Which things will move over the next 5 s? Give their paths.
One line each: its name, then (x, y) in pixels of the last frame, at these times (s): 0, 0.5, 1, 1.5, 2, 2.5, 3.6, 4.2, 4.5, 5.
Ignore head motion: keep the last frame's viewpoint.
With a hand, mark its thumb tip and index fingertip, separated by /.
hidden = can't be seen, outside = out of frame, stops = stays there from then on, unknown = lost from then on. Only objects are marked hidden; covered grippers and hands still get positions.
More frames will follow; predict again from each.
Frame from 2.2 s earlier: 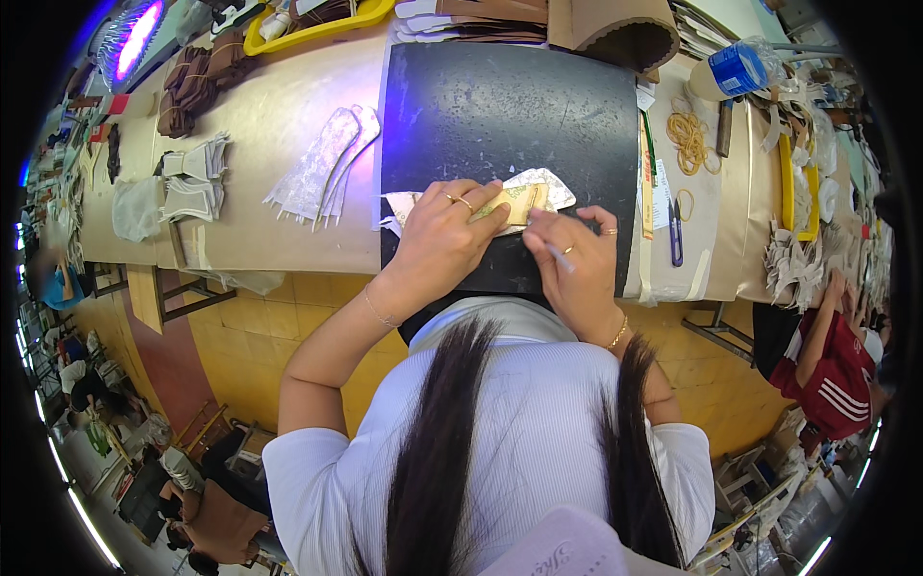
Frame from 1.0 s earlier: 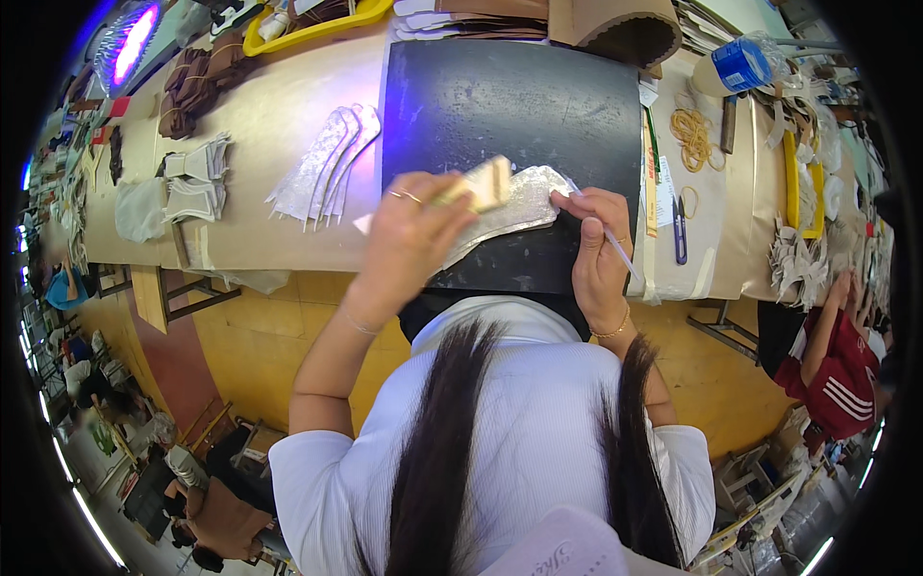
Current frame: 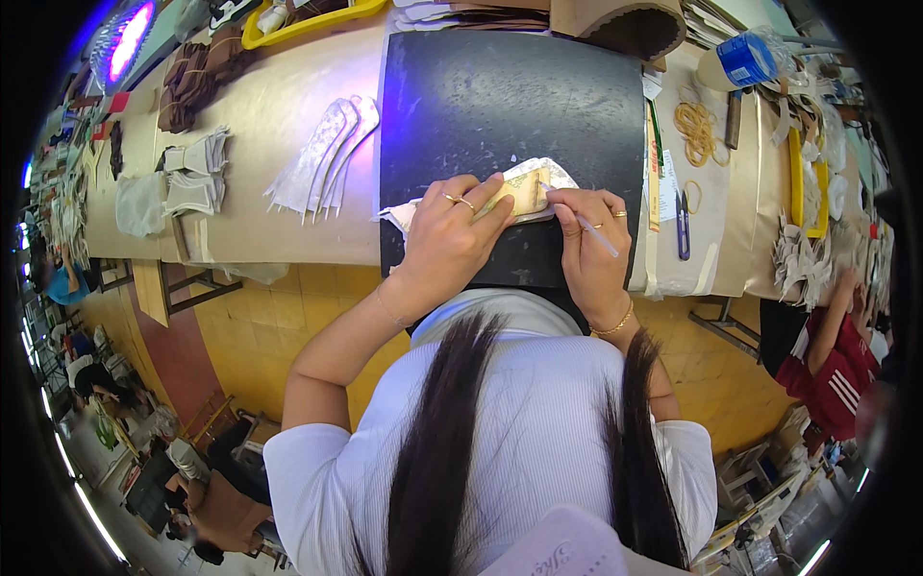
tan slotted template: (522, 193) (524, 191) (517, 167) (456, 123) (317, 120) (472, 172) (509, 177) (507, 173) (463, 156) (318, 132)
thin translucent marking pen: (588, 228) (599, 242) (599, 234) (578, 241) (580, 227) (604, 210) (573, 173) (584, 168) (593, 161) (599, 167)
shiny white leather piece: (508, 187) (508, 187) (496, 184) (441, 143) (316, 156) (315, 156) (315, 156) (315, 156) (315, 156) hidden
shiny white leather piece: hidden hidden hidden (486, 199) (486, 199) (486, 199) (486, 199) (499, 184) (442, 174) (323, 159)
left hand: (506, 222)/(508, 201) (511, 217)/(512, 198) (501, 198)/(492, 172) (446, 158)/(433, 133) (324, 140)/(309, 130) (462, 203)/(455, 179) (505, 204)/(501, 188) (501, 203)/(495, 187) (455, 189)/(445, 166) (319, 145)/(310, 137)
right hand: (553, 204)/(554, 195) (553, 218)/(554, 215) (581, 238)/(576, 200) (556, 225)/(549, 193) (556, 219)/(550, 190) (583, 199)/(570, 177) (537, 166)/(538, 165) (545, 165)/(538, 179) (581, 149)/(545, 165) (589, 154)/(561, 162)

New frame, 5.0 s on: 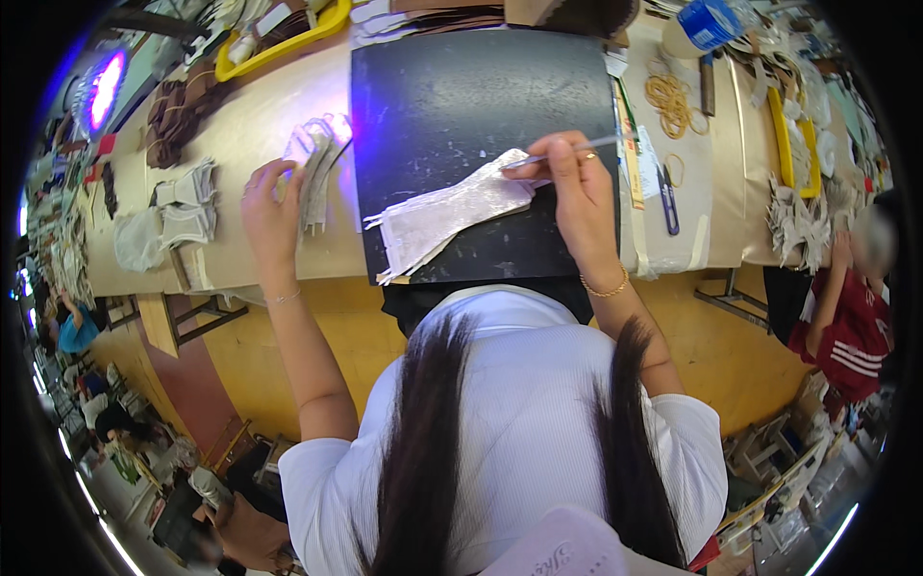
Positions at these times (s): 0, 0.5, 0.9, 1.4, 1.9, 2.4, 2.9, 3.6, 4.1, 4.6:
tan slotted template: (296, 156) (479, 189) (496, 200) (496, 198) (494, 198) (498, 196) (386, 162) (475, 194) (496, 192) (497, 194)
thin translucent marking pen: (565, 151) (603, 153) (601, 163) (597, 162) (557, 215) (592, 211) (573, 201) (588, 187) (591, 177) (566, 199)
shiny white leather piece: (450, 210) (450, 210) (450, 210) (450, 210) (450, 210) (450, 210) (370, 191) (292, 181) stops
left hand: (298, 168)/(289, 161) (460, 208)/(459, 185) (475, 228)/(474, 203) (475, 226)/(475, 207) (482, 227)/(480, 207) (484, 224)/(480, 207) (382, 194)/(367, 173) (462, 217)/(459, 198) (487, 222)/(487, 203) (485, 221)/(489, 201)
right hand: (553, 140)/(528, 153) (602, 139)/(570, 147) (596, 150)/(567, 157) (588, 151)/(560, 158) (519, 202)/(518, 194) (550, 194)/(546, 182) (545, 189)/(534, 176) (568, 177)/(550, 165) (578, 172)/(554, 163) (531, 193)/(527, 190)

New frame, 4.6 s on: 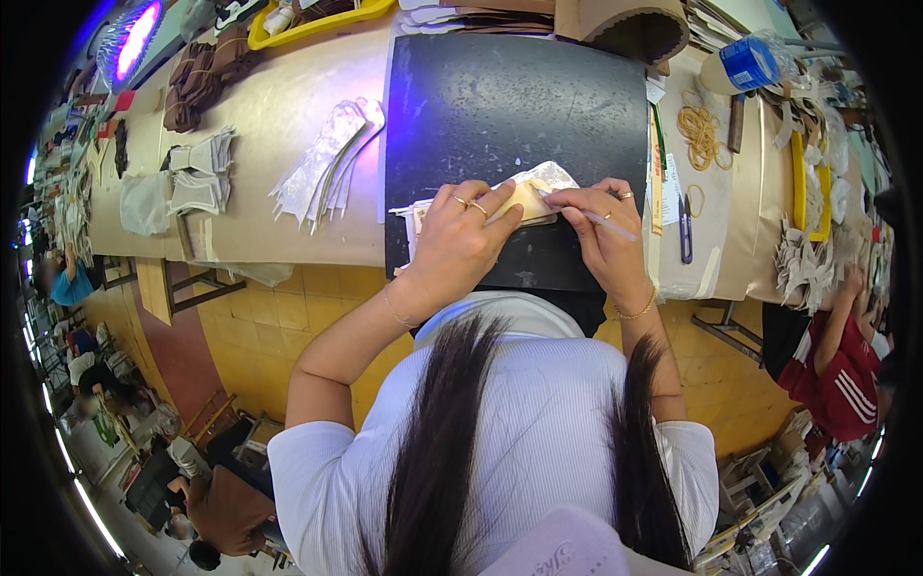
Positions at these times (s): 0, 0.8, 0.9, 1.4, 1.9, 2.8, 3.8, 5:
tan slotted template: (525, 202) (490, 192) (410, 162) (343, 130) (536, 187) (536, 187) (533, 185) (535, 194)
thin translucent marking pen: (594, 217) (605, 215) (607, 216) (627, 195) (631, 194) (604, 196) (628, 200) (640, 191)
shiny white leather piece: (512, 196) (478, 209) (393, 185) (339, 159) (311, 161) stops
shiny white leather piece: hidden hidden (484, 214) (484, 214) (484, 214) (484, 214) (529, 197) (526, 191)
left hand: (510, 228)/(517, 208) (473, 222)/(467, 201) (405, 194)/(395, 172) (359, 149)/(353, 133) (529, 213)/(527, 195) (532, 210)/(532, 197) (524, 212)/(527, 180) (526, 212)/(541, 157)
right hand: (561, 207)/(558, 203) (579, 202)/(561, 189) (586, 204)/(566, 191) (619, 186)/(598, 175) (620, 184)/(598, 172) (581, 185)/(570, 184) (614, 190)/(598, 178) (647, 190)/(616, 172)

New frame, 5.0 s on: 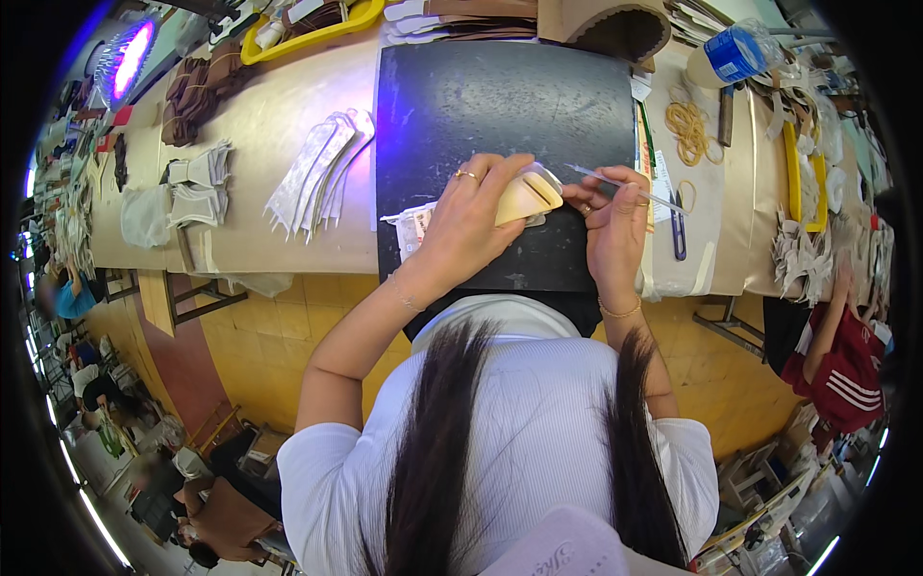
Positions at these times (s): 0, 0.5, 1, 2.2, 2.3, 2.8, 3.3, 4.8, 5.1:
tan slotted template: (522, 197) (459, 193) (309, 152) (535, 192) (533, 192) (533, 191) (528, 193) (394, 157) (502, 216)
thin translucent marking pen: (627, 189) (622, 188) (614, 185) (615, 199) (616, 200) (614, 195) (590, 199) (617, 213) (610, 208)
shiny white leather piece: (512, 194) (463, 167) (315, 180) (310, 172) (310, 172) (310, 172) (310, 172) hidden hidden
left hand: (515, 216)/(526, 160) (462, 214)/(451, 155) (319, 162)/(302, 131) (532, 220)/(534, 198) (531, 218)/(533, 197) (532, 213)/(534, 196) (534, 213)/(532, 199) (391, 180)/(386, 160) (497, 240)/(499, 219)
right hand: (634, 187)/(602, 171) (630, 185)/(597, 171) (620, 182)/(588, 175) (599, 187)/(580, 182) (598, 187)/(580, 182) (593, 186)/(577, 182) (566, 190)/(563, 191) (601, 201)/(580, 194) (597, 201)/(575, 193)

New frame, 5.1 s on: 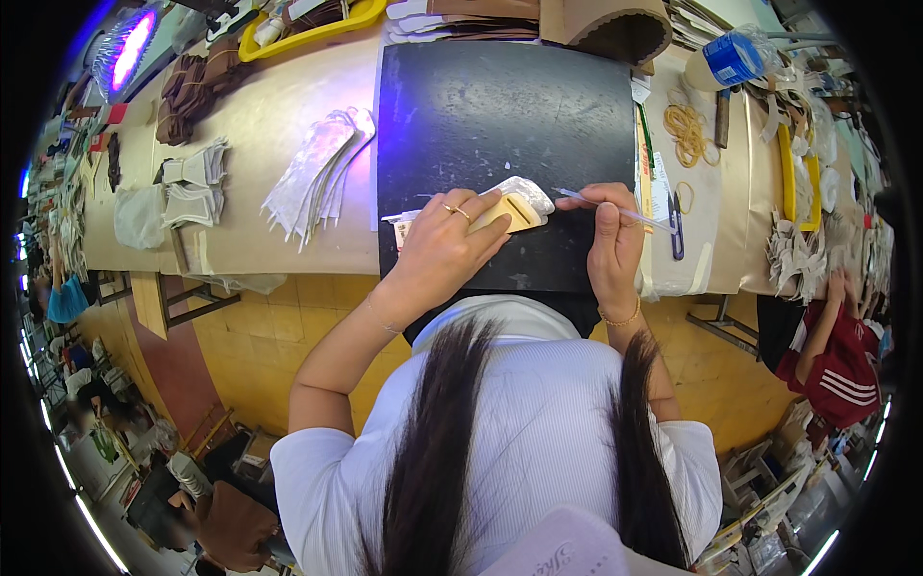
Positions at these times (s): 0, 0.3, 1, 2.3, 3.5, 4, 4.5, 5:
tan slotted template: (505, 216) (505, 213) (506, 213) (314, 144) (509, 206) (512, 209) (499, 217) (302, 146)
thin translucent marking pen: (613, 209) (611, 211) (566, 244) (609, 214) (567, 226) (600, 214) (587, 203) (585, 203)
shiny white leather piece: (490, 206) (490, 206) (490, 206) (317, 170) (304, 175) (304, 175) (304, 175) hidden
shiny white leather piece: hidden hidden hidden (468, 217) (468, 217) (501, 211) (478, 221) (302, 179)
left hand: (500, 240)/(503, 219) (502, 235)/(507, 215) (502, 238)/(508, 213) (331, 153)/(322, 143) (506, 228)/(508, 210) (510, 229)/(509, 217) (489, 241)/(493, 225) (308, 162)/(296, 152)
right hand: (601, 202)/(578, 193) (600, 203)/(576, 195) (537, 230)/(536, 222) (590, 202)/(574, 191) (541, 218)/(536, 205) (573, 202)/(561, 196) (562, 194)/(552, 186) (565, 193)/(549, 188)

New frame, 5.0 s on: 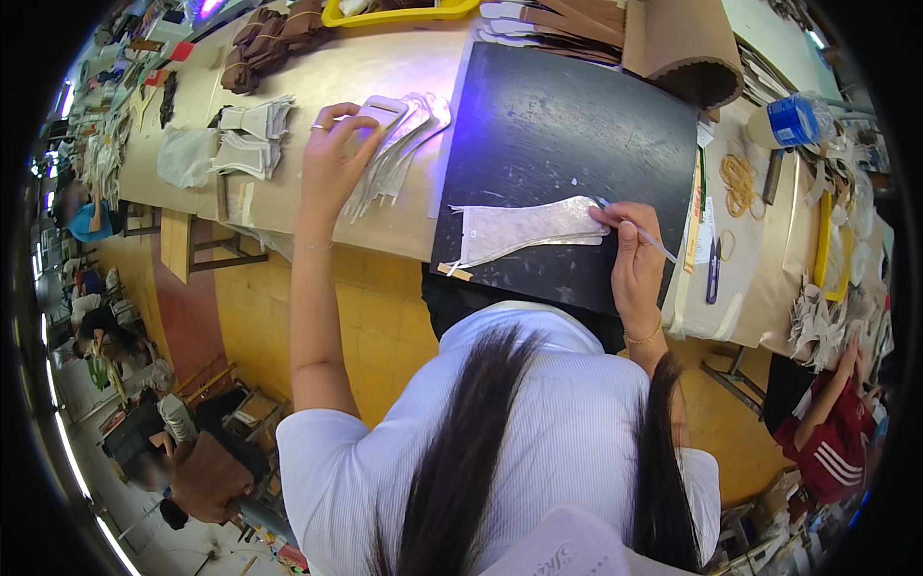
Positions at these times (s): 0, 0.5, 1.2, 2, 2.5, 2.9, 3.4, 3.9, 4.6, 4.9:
tan slotted template: (375, 120) (554, 218) (565, 218) (569, 218) (406, 133) (411, 116) (534, 201) (575, 218) stops
thin translucent marking pen: (639, 232) (652, 239) (641, 237) (645, 247) (640, 244) (647, 243) (649, 244) (653, 243) (633, 245) (659, 251)
shiny white leather piece: (525, 228) (525, 228) (525, 228) (552, 226) (391, 161) (395, 141) (376, 145) stops
shiny white leather piece: hidden hidden hidden hidden (535, 226) (535, 226) (535, 226) (535, 226) (535, 226) (566, 225)
left hand: (378, 136)/(368, 124) (543, 237)/(547, 219) (557, 240)/(561, 224) (562, 237)/(566, 222) (418, 155)/(410, 131) (417, 135)/(410, 122) (523, 216)/(525, 198) (566, 239)/(570, 223) (569, 240)/(574, 225) (573, 241)/(577, 225)
right hand: (623, 219)/(608, 211) (639, 228)/(621, 211) (622, 224)/(611, 216) (621, 231)/(615, 223) (618, 227)/(608, 218) (630, 228)/(618, 217) (637, 232)/(624, 220) (640, 232)/(625, 219) (610, 233)/(608, 228) (645, 237)/(629, 225)

